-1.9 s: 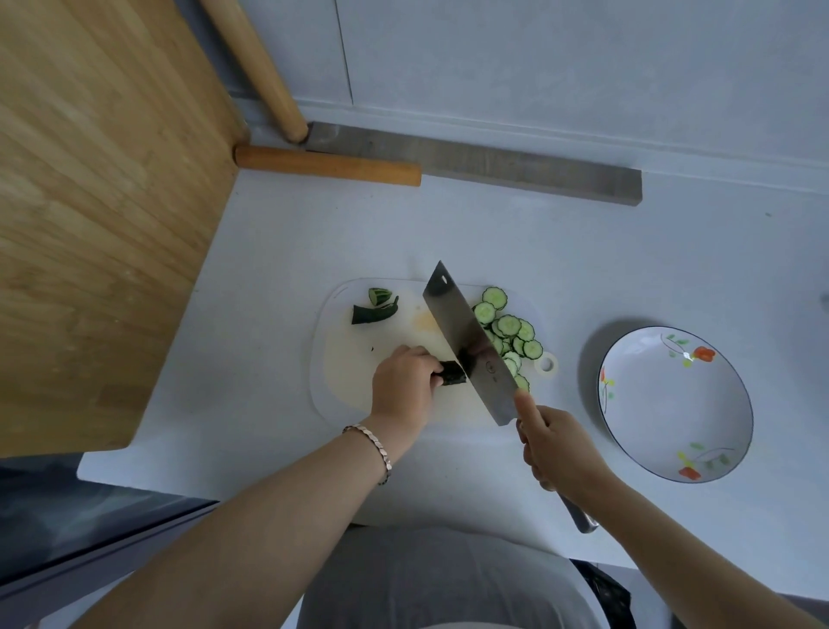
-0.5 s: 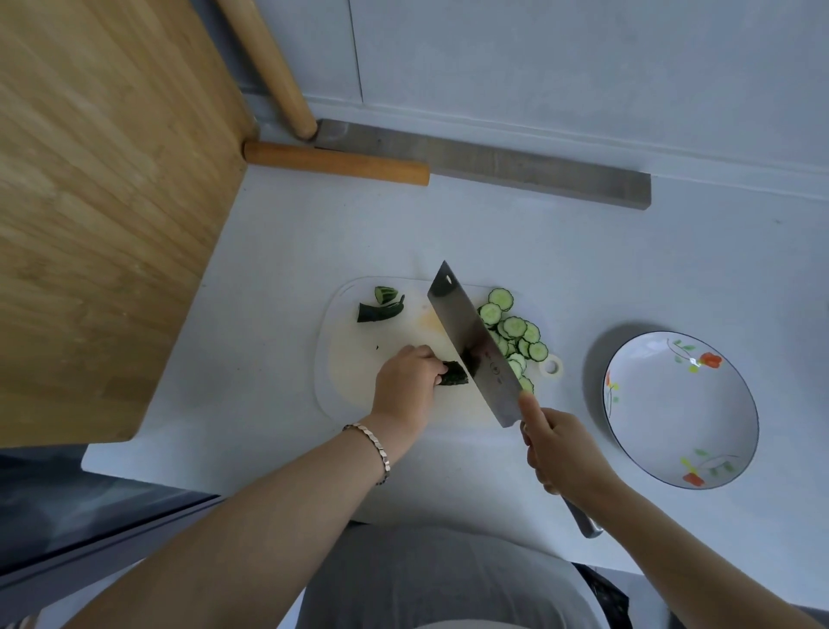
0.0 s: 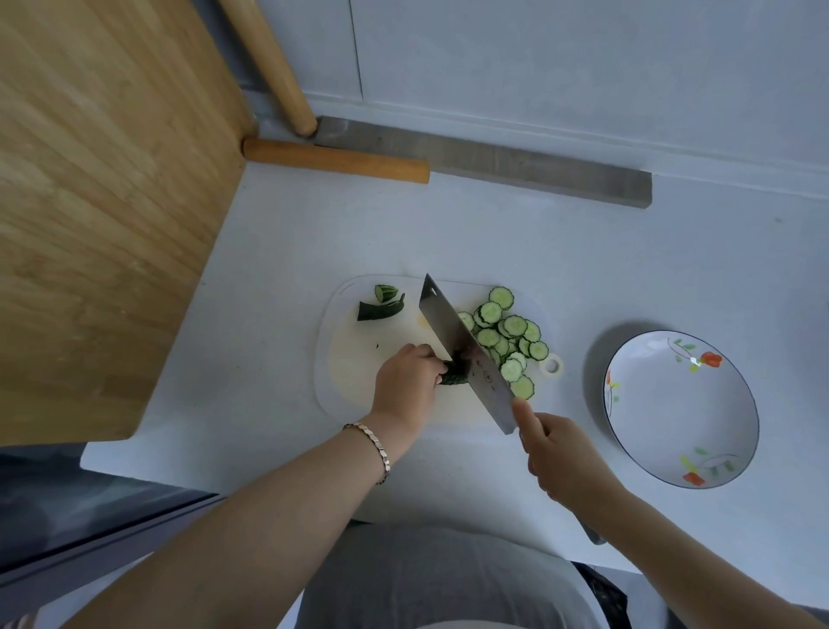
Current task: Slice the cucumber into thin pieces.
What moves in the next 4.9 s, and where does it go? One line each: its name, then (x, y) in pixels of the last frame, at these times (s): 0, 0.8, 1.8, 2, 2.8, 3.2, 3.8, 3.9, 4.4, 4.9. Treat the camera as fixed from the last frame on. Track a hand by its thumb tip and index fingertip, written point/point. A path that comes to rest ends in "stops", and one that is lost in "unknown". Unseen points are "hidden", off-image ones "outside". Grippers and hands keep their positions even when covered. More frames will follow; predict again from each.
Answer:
steel cleaver: (475, 363) (481, 350) (481, 352) (474, 359) (490, 348) (481, 353) (483, 364) (475, 361) (479, 344) (471, 358)
left hand: (428, 383)/(440, 379) (432, 369)/(437, 361) (433, 369)/(436, 363) (433, 369)/(434, 362) (436, 364)/(445, 354) (432, 367)/(440, 363) (434, 366)/(442, 362) (435, 364)/(441, 361) (437, 367)/(441, 361) (434, 369)/(435, 370)
right hand: (511, 400)/(537, 443) (518, 388)/(539, 432) (518, 392)/(539, 436) (511, 396)/(533, 443) (523, 388)/(539, 434) (516, 389)/(537, 437) (517, 397)/(542, 444) (506, 395)/(528, 440) (512, 381)/(529, 427) (501, 397)/(518, 439)

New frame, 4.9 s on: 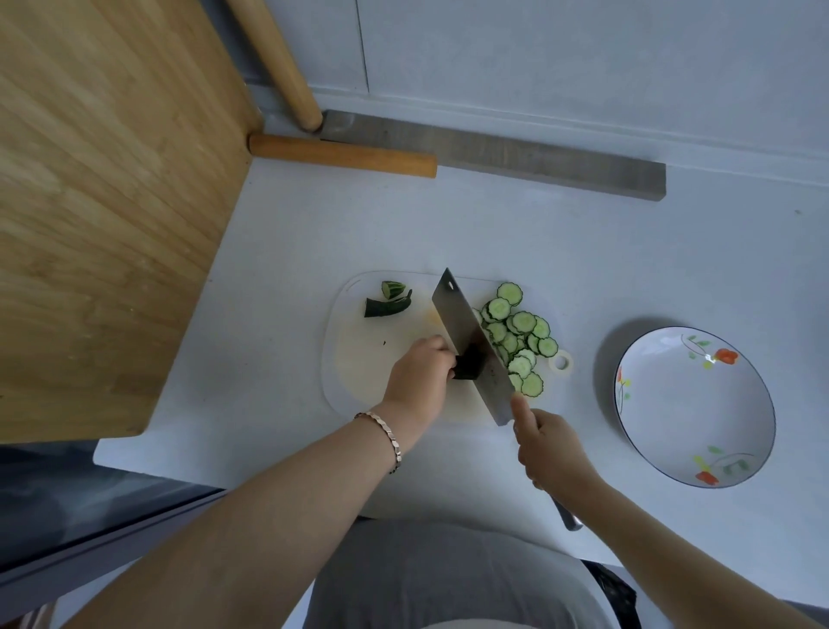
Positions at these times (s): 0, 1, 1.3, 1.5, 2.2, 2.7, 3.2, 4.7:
steel cleaver: (479, 355) (478, 352) (479, 340) (484, 341) (471, 354) (478, 346) (466, 349) (499, 371)
left hand: (442, 366)/(443, 367) (435, 366)/(447, 363) (439, 364)/(444, 360) (440, 362)/(446, 357) (438, 364)/(440, 362) (434, 363)/(441, 357) (433, 363)/(437, 366) (514, 326)/(509, 279)
right hand: (510, 395)/(527, 438) (506, 386)/(522, 431) (507, 377)/(517, 424) (518, 378)/(532, 426) (501, 395)/(521, 435) (513, 386)/(531, 434) (492, 383)/(513, 430) (531, 401)/(563, 390)

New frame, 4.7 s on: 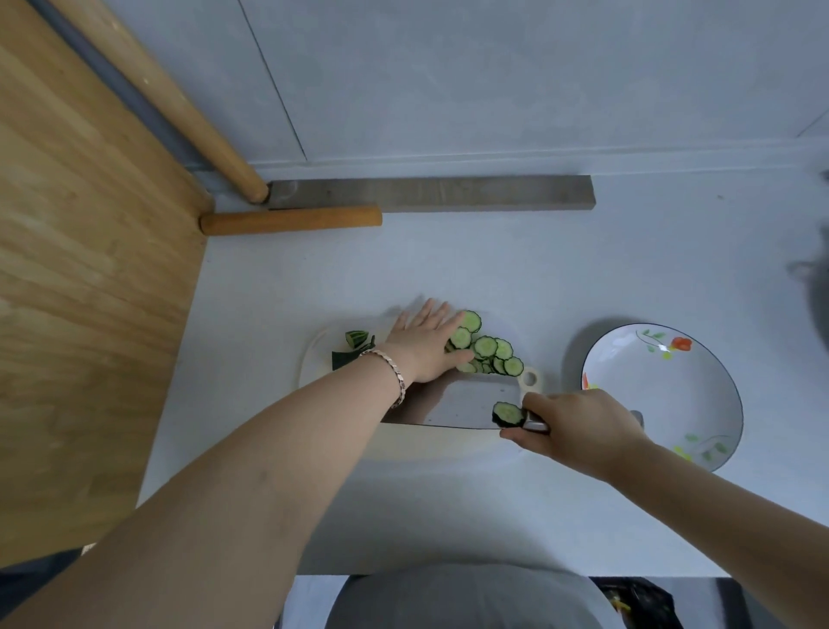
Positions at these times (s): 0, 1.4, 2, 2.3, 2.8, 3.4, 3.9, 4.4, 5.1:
steel cleaver: (464, 402) (504, 364) (444, 394) (460, 379) (443, 376) (438, 391) (447, 372) (444, 393) (439, 379)
dark green cucumber piece: hidden (419, 405) (389, 418) (417, 405) (426, 406) stops
left hand: (473, 354)/(462, 309) (407, 386)/(399, 349) (379, 422)/(382, 398) (406, 407)/(413, 387) (415, 406)/(417, 394) stops
right hand: (496, 427)/(528, 409) (538, 399)/(563, 439) (475, 421)/(497, 466) (493, 402)/(507, 456) (478, 402)/(505, 450) (470, 420)/(505, 461) (482, 404)/(504, 450) (479, 426)/(511, 467) (477, 410)/(503, 455)

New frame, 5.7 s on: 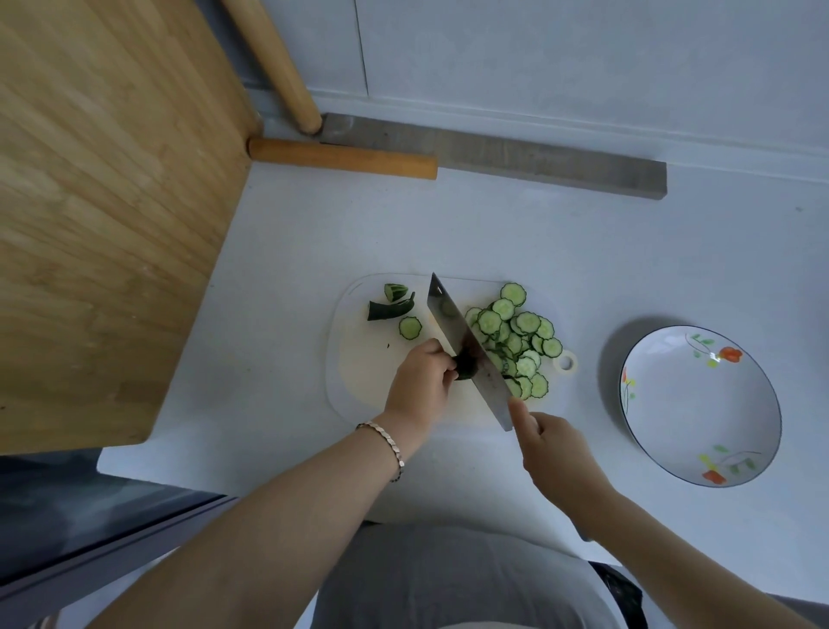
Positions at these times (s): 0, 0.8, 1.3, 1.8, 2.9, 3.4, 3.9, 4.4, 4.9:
steel cleaver: (475, 359) (487, 348) (485, 359) (482, 351) (481, 340) (480, 355) stops
right hand: (510, 399)/(535, 443) (520, 388)/(537, 435) (519, 400)/(546, 443) (512, 389)/(527, 434) (510, 378)/(523, 424) (512, 396)/(536, 443) (510, 389)/(525, 434) (511, 397)/(532, 445) (511, 397)/(533, 446)

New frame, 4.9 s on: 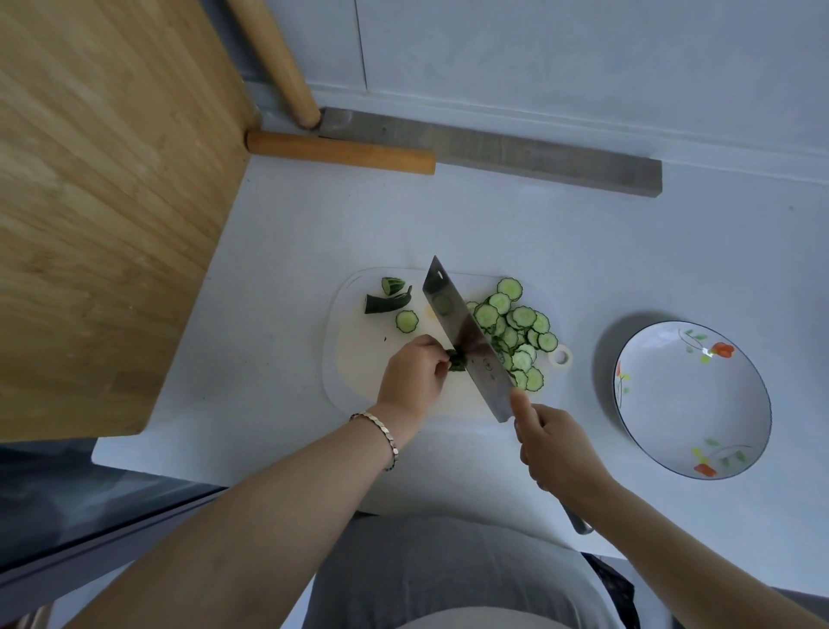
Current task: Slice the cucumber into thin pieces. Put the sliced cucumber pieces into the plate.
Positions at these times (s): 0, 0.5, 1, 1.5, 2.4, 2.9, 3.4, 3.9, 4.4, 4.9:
steel cleaver: (474, 348) (469, 353) (461, 346) (468, 334) (455, 346) (522, 315) (662, 413) (695, 425) (699, 430) (717, 429)
left hand: (441, 359)/(445, 358) (442, 357)/(447, 357) (438, 364)/(443, 356) (440, 362)/(445, 358) (441, 363)/(443, 360) (449, 320)/(447, 307) (690, 409)/(683, 357) (714, 397)/(721, 355) (784, 448)/(795, 422) (722, 377)/(746, 373)
right hand: (507, 388)/(528, 437) (501, 394)/(527, 440) (488, 385)/(512, 427) (499, 378)/(513, 425) (480, 387)/(502, 429) (558, 365)/(577, 414) (698, 437)/(728, 456) (763, 471)/(773, 471) (765, 455)/(757, 435) (776, 469)/(796, 464)

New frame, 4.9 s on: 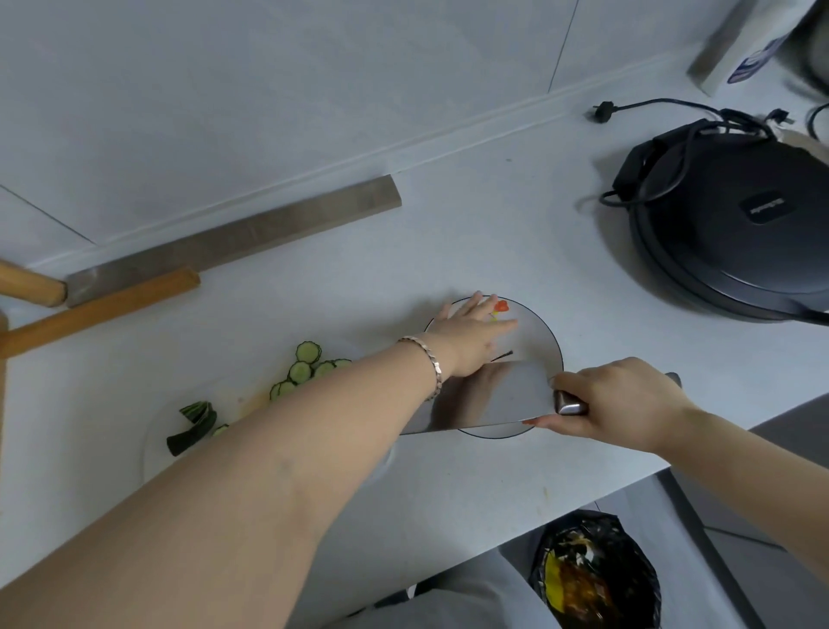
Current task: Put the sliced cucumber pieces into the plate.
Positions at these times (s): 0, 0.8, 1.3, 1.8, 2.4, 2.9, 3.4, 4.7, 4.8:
steel cleaver: (482, 397) (429, 349) (403, 387) (380, 403) (365, 404) (470, 362) (542, 355) (479, 333) (442, 344)
bunch of cucumber slices: (307, 370) (307, 370) (307, 370) (323, 391) (322, 382) (427, 333) (521, 354) (458, 398) (458, 398)
left hand: (493, 338)/(515, 321) (288, 364)/(273, 331) (347, 400)/(311, 362) (361, 386)/(333, 358) (347, 380)/(334, 359) (454, 332)/(440, 305) (524, 337)/(517, 312) (370, 364)/(372, 354) (313, 374)/(309, 351)
right hand: (526, 409)/(552, 389) (457, 399)/(469, 442) (440, 422)/(437, 469) (415, 434)/(417, 479) (395, 447)/(394, 487) (501, 412)/(500, 457) (572, 404)/(574, 450) (511, 377)/(524, 420) (474, 383)/(486, 423)

